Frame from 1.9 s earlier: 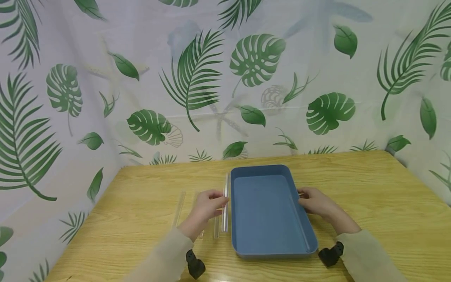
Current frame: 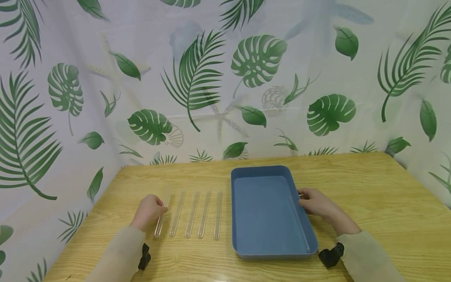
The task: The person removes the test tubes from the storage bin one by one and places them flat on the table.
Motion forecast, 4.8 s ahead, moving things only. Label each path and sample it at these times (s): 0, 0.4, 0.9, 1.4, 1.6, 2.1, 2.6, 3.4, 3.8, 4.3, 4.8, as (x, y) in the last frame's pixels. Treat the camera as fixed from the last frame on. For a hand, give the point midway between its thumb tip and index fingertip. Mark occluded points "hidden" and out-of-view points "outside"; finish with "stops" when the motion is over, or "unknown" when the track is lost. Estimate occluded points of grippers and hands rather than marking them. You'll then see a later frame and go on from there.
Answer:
left hand: (177, 204) (176, 205) (176, 205) (175, 206) (176, 206) (175, 206) (175, 207) (174, 199) (190, 192) (216, 186) (243, 185)

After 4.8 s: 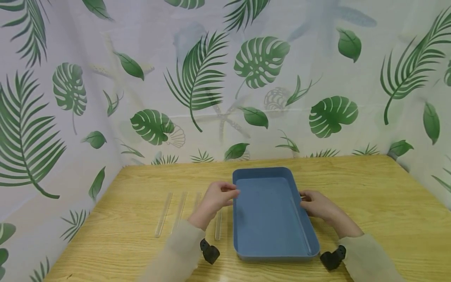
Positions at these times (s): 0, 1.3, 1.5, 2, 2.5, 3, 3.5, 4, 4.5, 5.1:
clear glass test tube: (302, 223) (302, 223) (302, 223) (302, 223) (302, 223) (302, 223) (302, 223) (303, 223) (299, 222) (293, 216)
left hand: (245, 186) (283, 197) (287, 200) (295, 207) (297, 212) (299, 210) (302, 211) (302, 212) (299, 210) (293, 203)

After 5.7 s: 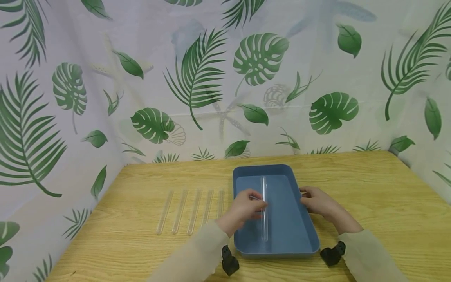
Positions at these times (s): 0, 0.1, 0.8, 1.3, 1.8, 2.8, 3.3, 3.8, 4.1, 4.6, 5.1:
clear glass test tube: (265, 208) (259, 207) (218, 206) (190, 207) (165, 207) (153, 213) (153, 214) (153, 211) stops
left hand: (270, 196) (264, 196) (226, 193) (201, 195) (179, 195) (167, 202) (164, 205) stops

